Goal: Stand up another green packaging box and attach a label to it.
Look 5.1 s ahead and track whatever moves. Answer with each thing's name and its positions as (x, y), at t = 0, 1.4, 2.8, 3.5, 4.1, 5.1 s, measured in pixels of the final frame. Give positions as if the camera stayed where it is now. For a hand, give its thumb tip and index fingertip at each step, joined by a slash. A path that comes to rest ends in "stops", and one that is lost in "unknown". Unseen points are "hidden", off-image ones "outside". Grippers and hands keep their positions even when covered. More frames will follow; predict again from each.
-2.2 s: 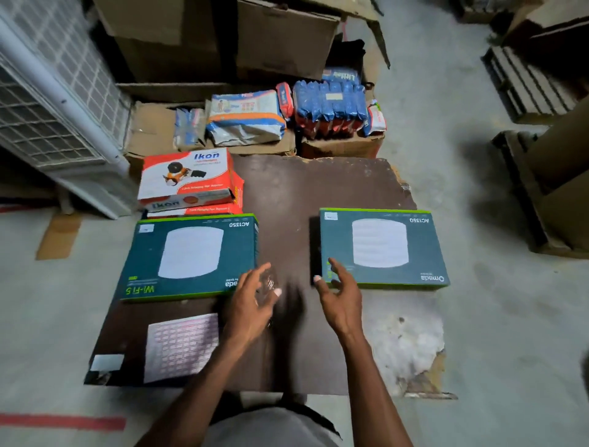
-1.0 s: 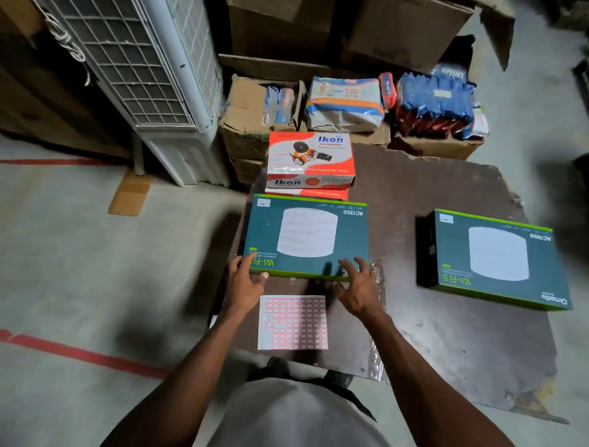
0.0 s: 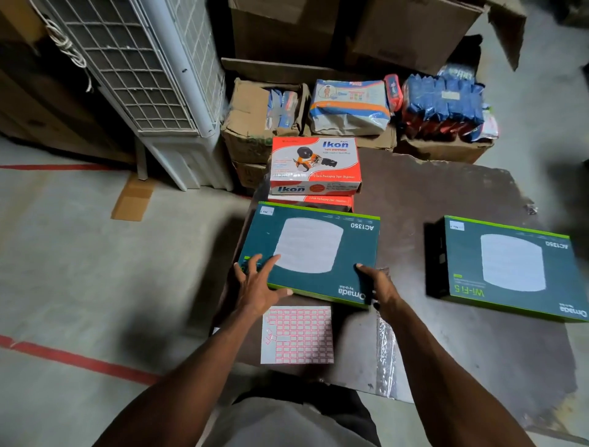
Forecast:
green Omada Wi-Fi box: (310, 253) (328, 243) (330, 236) (333, 233) stops
left hand: (290, 290)/(276, 257) (281, 234)/(294, 194) (332, 202)/(331, 175) stops
right hand: (355, 268)/(356, 275) (361, 232)/(375, 187) (357, 233)/(364, 190) (289, 332)/(288, 338) (269, 342)/(263, 333) (261, 340)/(261, 333)

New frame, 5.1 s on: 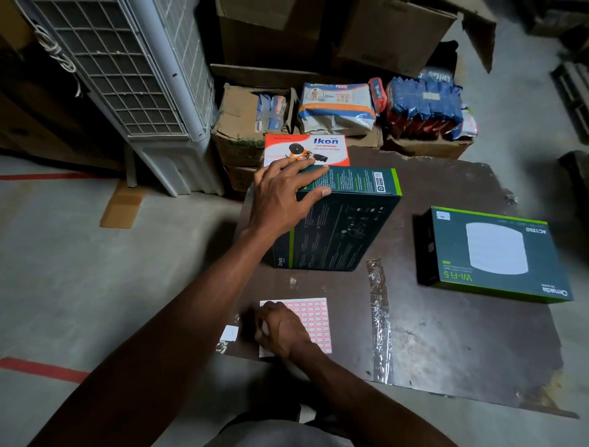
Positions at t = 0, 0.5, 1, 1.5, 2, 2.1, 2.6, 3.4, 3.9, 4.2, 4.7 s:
green Omada Wi-Fi box: (329, 219) (325, 222) (325, 223) (323, 224) (327, 225) (326, 226) (327, 227) (326, 232) (327, 234) (326, 235) (331, 231)
small red and white sticker label: hidden (329, 220) (331, 192) (329, 194) (335, 196) (335, 196) (337, 198) (335, 206) (335, 209) hidden hidden
left hand: (325, 186)/(322, 164) (326, 186)/(323, 164) (324, 187)/(322, 166) (322, 188)/(322, 166) (324, 191)/(322, 168) (324, 191)/(322, 169) (324, 193)/(322, 170) (323, 200)/(319, 176) (323, 204)/(320, 177) (323, 209)/(321, 181) (316, 218)/(309, 175)
right hand: (260, 331)/(260, 324) (337, 219)/(346, 206) (339, 193)/(335, 184) (335, 198)/(333, 194) (343, 195)/(347, 188) (349, 194)/(348, 184) (345, 200)/(351, 183) (337, 208)/(343, 181) (343, 219)/(344, 196) (332, 223)/(342, 192) (335, 221)/(324, 172)

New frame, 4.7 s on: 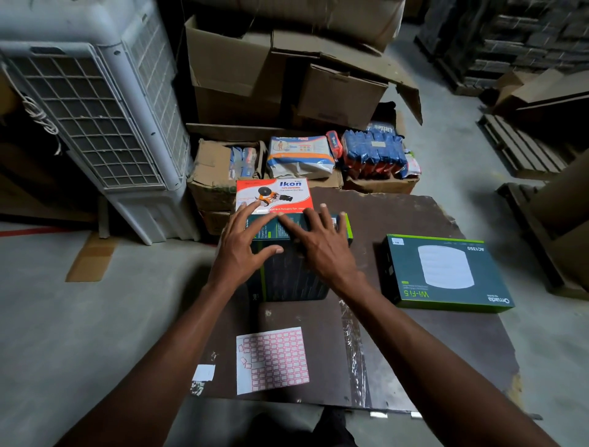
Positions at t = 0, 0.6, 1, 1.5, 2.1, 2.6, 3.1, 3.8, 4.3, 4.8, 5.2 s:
green Omada Wi-Fi box: (294, 256) (307, 248) (292, 232) (296, 239) (292, 243) (284, 236) (317, 242) (317, 247) (320, 248) (316, 248) (322, 243)
left hand: (280, 247)/(272, 210) (279, 264)/(263, 245) (297, 234)/(294, 195) (311, 245)/(307, 200) (267, 242)/(245, 196) (302, 230)/(288, 167) (288, 221)/(278, 197) (299, 228)/(305, 204) (295, 237)/(312, 209) (309, 224)/(314, 211) (310, 221)/(312, 209)
right hand: (297, 248)/(284, 207) (321, 240)/(309, 200) (327, 241)/(329, 181) (315, 250)/(318, 210) (333, 254)/(342, 219) (304, 231)/(311, 180) (351, 236)/(356, 200) (339, 239)/(331, 205) (341, 241)/(330, 205) (342, 241)/(331, 210) (297, 302)/(293, 299)

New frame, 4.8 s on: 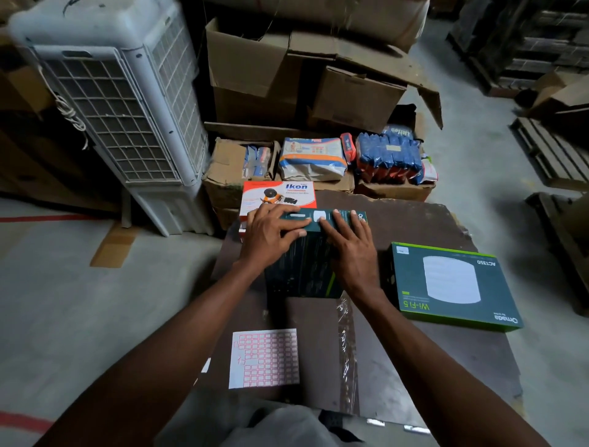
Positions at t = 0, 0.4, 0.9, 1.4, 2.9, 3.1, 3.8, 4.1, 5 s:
small red and white sticker label: hidden hidden hidden hidden hidden hidden (281, 287) (313, 235) (313, 228)
right hand: (336, 248)/(326, 217) (288, 306)/(285, 302) (247, 353)/(246, 356) (243, 359)/(246, 354) (244, 356)/(245, 346) (244, 362)/(244, 347) (287, 288)/(282, 289) (318, 236)/(316, 235) (317, 224)/(316, 228)

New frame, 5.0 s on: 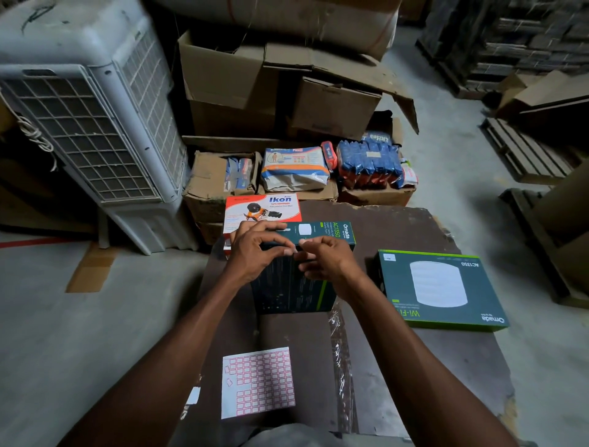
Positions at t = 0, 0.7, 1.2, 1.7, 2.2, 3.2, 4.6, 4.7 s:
right hand: (303, 242)/(303, 246) (305, 256)/(305, 244) (302, 248)/(305, 237) (302, 252)/(302, 239) (301, 251)/(305, 239) (301, 251)/(304, 235) (306, 261)/(303, 244) (309, 262)/(300, 240)

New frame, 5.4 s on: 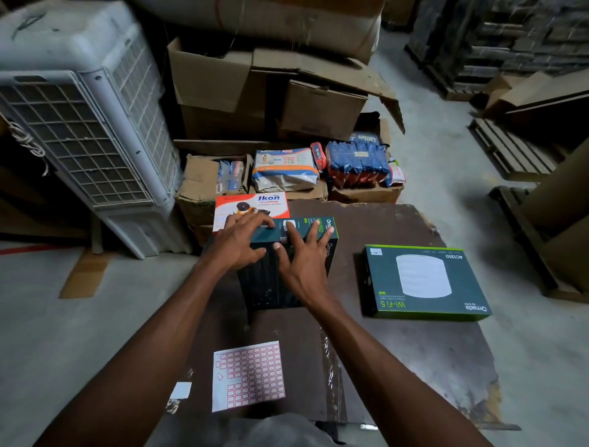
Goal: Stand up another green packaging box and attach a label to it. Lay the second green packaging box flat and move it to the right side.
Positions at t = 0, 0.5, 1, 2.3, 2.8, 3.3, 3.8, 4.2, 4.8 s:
green Omada Wi-Fi box: (283, 263) (302, 274) (327, 290) (360, 303) (385, 300) (427, 274) (431, 271) stops
left hand: (266, 252)/(271, 227) (292, 274)/(276, 253) (296, 281)/(298, 269) (328, 300)/(298, 273) (350, 296)/(332, 265) (397, 282)/(382, 253) (401, 283)/(390, 255) stops
right hand: (278, 244)/(291, 221) (277, 222)/(320, 206) (317, 253)/(337, 215) (389, 292)/(406, 267) (409, 293)/(425, 268) (449, 264)/(459, 244) (452, 262)/(459, 244) stops

